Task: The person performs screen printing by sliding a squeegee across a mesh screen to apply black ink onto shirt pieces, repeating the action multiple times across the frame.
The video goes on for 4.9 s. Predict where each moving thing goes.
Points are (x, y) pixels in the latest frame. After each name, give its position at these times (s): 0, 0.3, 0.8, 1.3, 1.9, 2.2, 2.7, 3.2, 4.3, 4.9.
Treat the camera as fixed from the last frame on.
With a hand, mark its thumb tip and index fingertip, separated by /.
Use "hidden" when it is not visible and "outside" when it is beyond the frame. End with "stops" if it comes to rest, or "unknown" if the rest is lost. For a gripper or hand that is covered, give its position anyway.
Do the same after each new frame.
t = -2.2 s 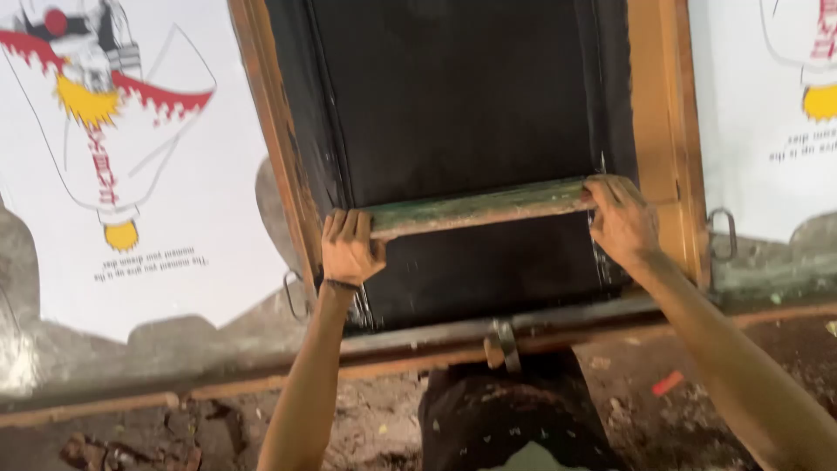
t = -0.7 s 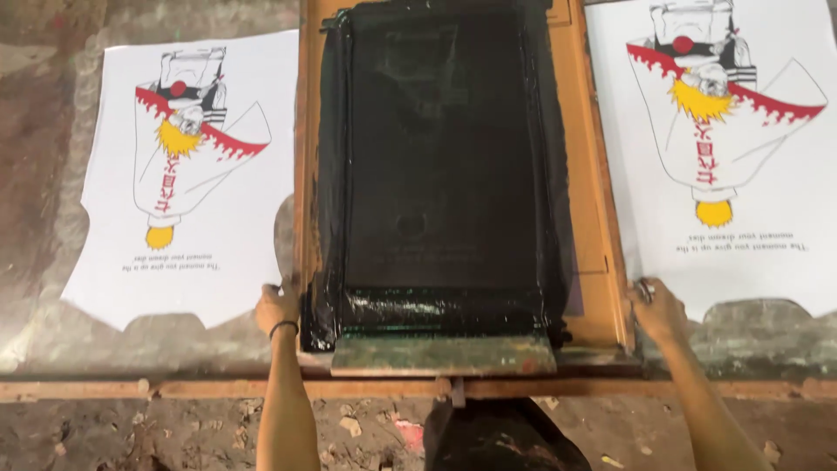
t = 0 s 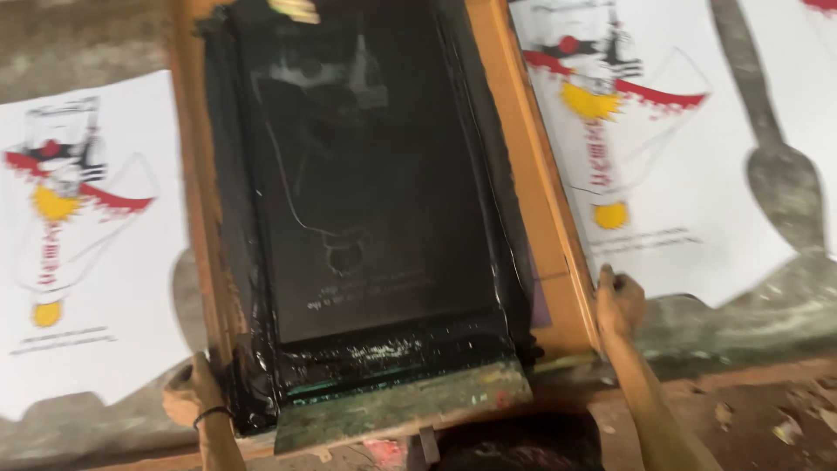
wooden squeegee: (403, 408) (388, 383) (405, 376) (400, 351) (399, 352) (393, 341) (414, 316) (407, 300) outside outside
wood-framed printing screen: (373, 177) (367, 181) (397, 178) (400, 144) (398, 144) (397, 124) stops
left hand: (197, 356)/(194, 366) (164, 332)/(171, 336) (206, 332)/(216, 337) (222, 295)/(226, 305) (211, 297)/(204, 298) (280, 340)/(272, 340) (330, 337)/(317, 329) (308, 322)/(293, 320) outside outside
right hand: (607, 268)/(603, 289) (604, 252)/(607, 254) (603, 240)/(613, 231) (590, 245)/(591, 256) (563, 238)/(577, 241) (475, 346)/(474, 322) (510, 308)/(503, 292) (516, 296)/(504, 279) outside outside

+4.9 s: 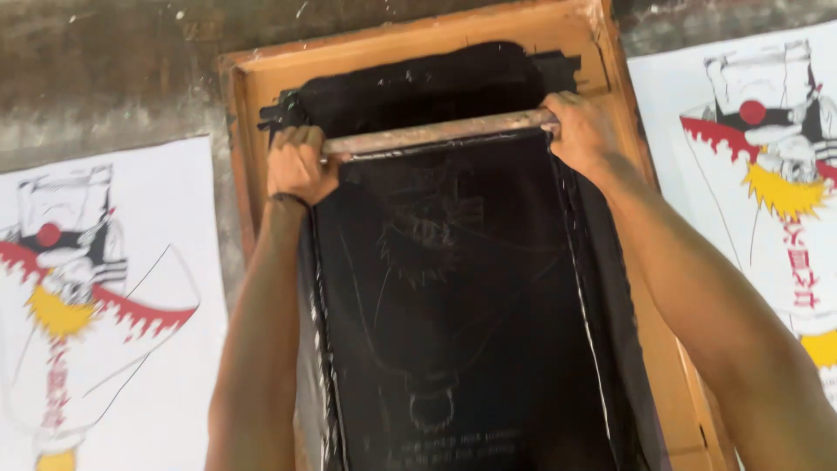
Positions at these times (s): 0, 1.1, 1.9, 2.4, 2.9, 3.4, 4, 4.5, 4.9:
wooden squeegee: (438, 133) outside outside outside outside outside outside outside outside
wood-framed printing screen: (451, 268) (451, 268) (451, 268) (459, 277) (430, 273) (403, 271) (466, 270) (482, 290) (480, 307)
left hand: (343, 156)/(320, 147) outside outside unknown
right hand: (555, 128)/(547, 113) outside outside outside outside outside outside outside outside

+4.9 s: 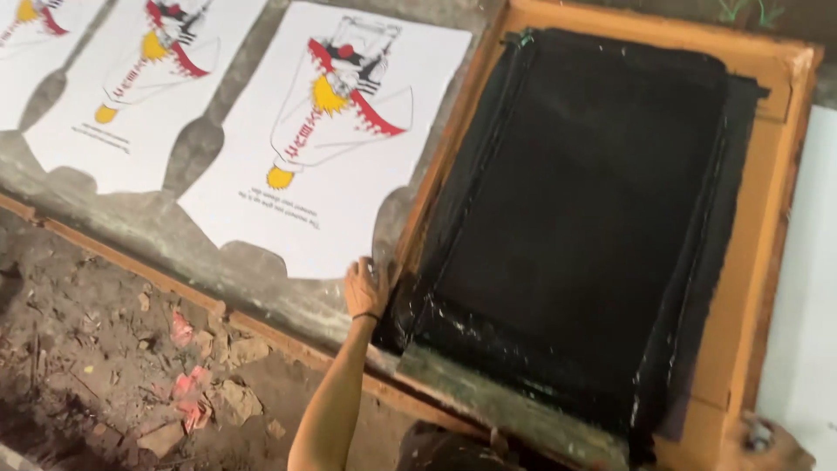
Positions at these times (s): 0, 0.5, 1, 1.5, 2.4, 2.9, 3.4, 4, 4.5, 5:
wooden squeegee: (510, 412) (526, 393) (537, 358) (579, 278) (644, 41) outside (612, 167) (553, 330) (532, 375) (536, 388)
wood-framed printing screen: (588, 216) (603, 186) stops
left hand: (382, 264)/(372, 265) (440, 383)/(434, 352) (433, 341)/(430, 327) (496, 248)/(486, 239) (572, 25)/outside outside (531, 147)/(514, 135) (470, 307)/(465, 289) (458, 364)/(452, 330) (407, 269)/(392, 273)
right hand: (719, 397)/(753, 403) (631, 465)/(622, 434) (652, 417)/(645, 389) (692, 317)/(690, 304) (758, 55)/(756, 27) (796, 8)/outside (731, 200)/(723, 183) (676, 400)/(668, 376) (642, 445)/(644, 411) (809, 403)/outside

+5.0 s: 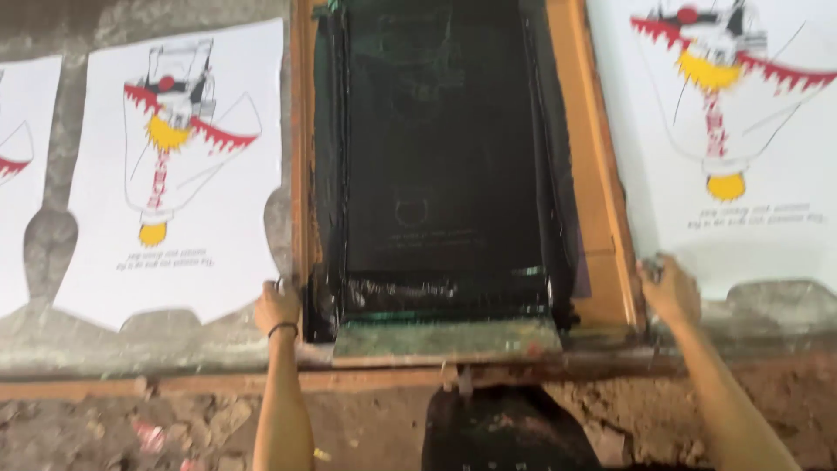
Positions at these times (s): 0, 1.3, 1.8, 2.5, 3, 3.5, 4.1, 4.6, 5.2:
wooden squeegee: (447, 340) (448, 355) (454, 346) (434, 343) (445, 346) (440, 316) (451, 273) (448, 47) outside
wood-framed printing screen: (451, 137) (462, 192) (478, 134) (480, 165) (462, 153) stops
left hand: (287, 275)/(275, 285) (261, 270)/(264, 273) (280, 263)/(280, 274) (293, 274)/(294, 285) (322, 303)/(318, 304) (360, 322)/(350, 312) (367, 271)/(356, 267) (373, 51)/(360, 42) (374, 3)/outside
right hand: (638, 264)/(658, 258) (673, 271)/(662, 282) (637, 261)/(641, 267) (620, 251)/(637, 252) (541, 350)/(543, 317) (524, 327)/(522, 306) (544, 280)/(536, 267) (530, 41)/(530, 34) outside

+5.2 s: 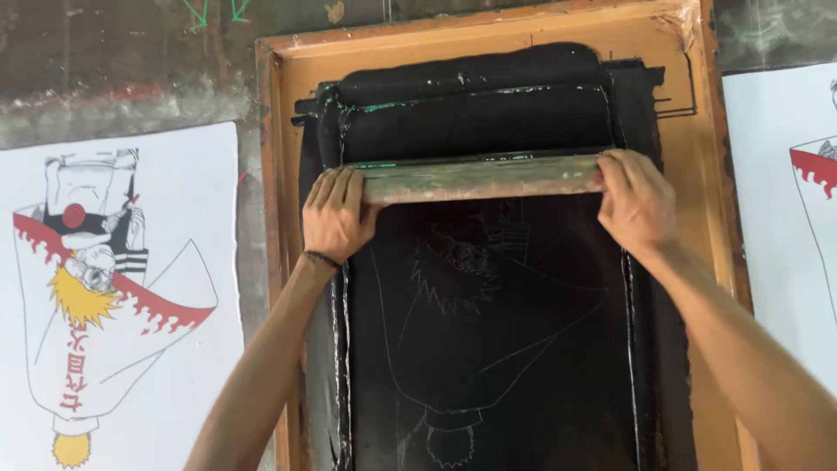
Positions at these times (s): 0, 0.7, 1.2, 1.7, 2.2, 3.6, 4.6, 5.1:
wooden squeegee: (479, 179) (477, 250) outside outside outside outside outside outside
wood-framed printing screen: (490, 290) (490, 290) (490, 290) (490, 290) (490, 290) (461, 319) (520, 255) (501, 260)
left hand: (372, 192)/(357, 164) (382, 264)/(356, 260) outside outside outside outside outside outside
right hand: (613, 174)/(602, 150) (616, 250)/(604, 235) outside outside outside outside outside outside

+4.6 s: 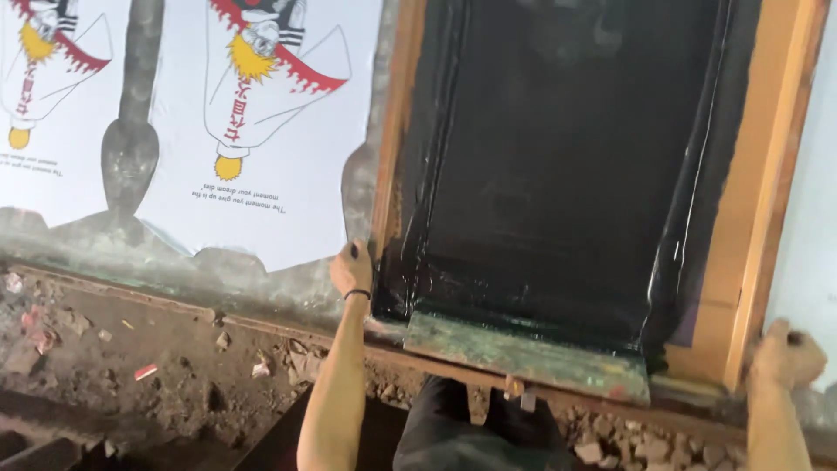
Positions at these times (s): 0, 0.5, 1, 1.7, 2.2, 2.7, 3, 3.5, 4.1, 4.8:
wooden squeegee: (526, 358) (517, 358) (525, 359) (534, 357) (545, 205) outside outside outside (553, 73) (539, 277)
wood-framed printing screen: (582, 111) (564, 110) (558, 126) stops
left hand: (357, 243)/(357, 252) (355, 246)/(351, 251) (437, 360)/(422, 338) (424, 350)/(427, 340) (439, 206)/(436, 199) outside outside outside (462, 64)/(445, 52) (440, 278)/(435, 262)
right hand: (781, 324)/(771, 335) (767, 312)/(758, 326) (619, 404)/(614, 370) (652, 390)/(646, 369) (665, 222)/(662, 211) outside outside outside (683, 74)/(678, 53) (673, 312)/(663, 289)

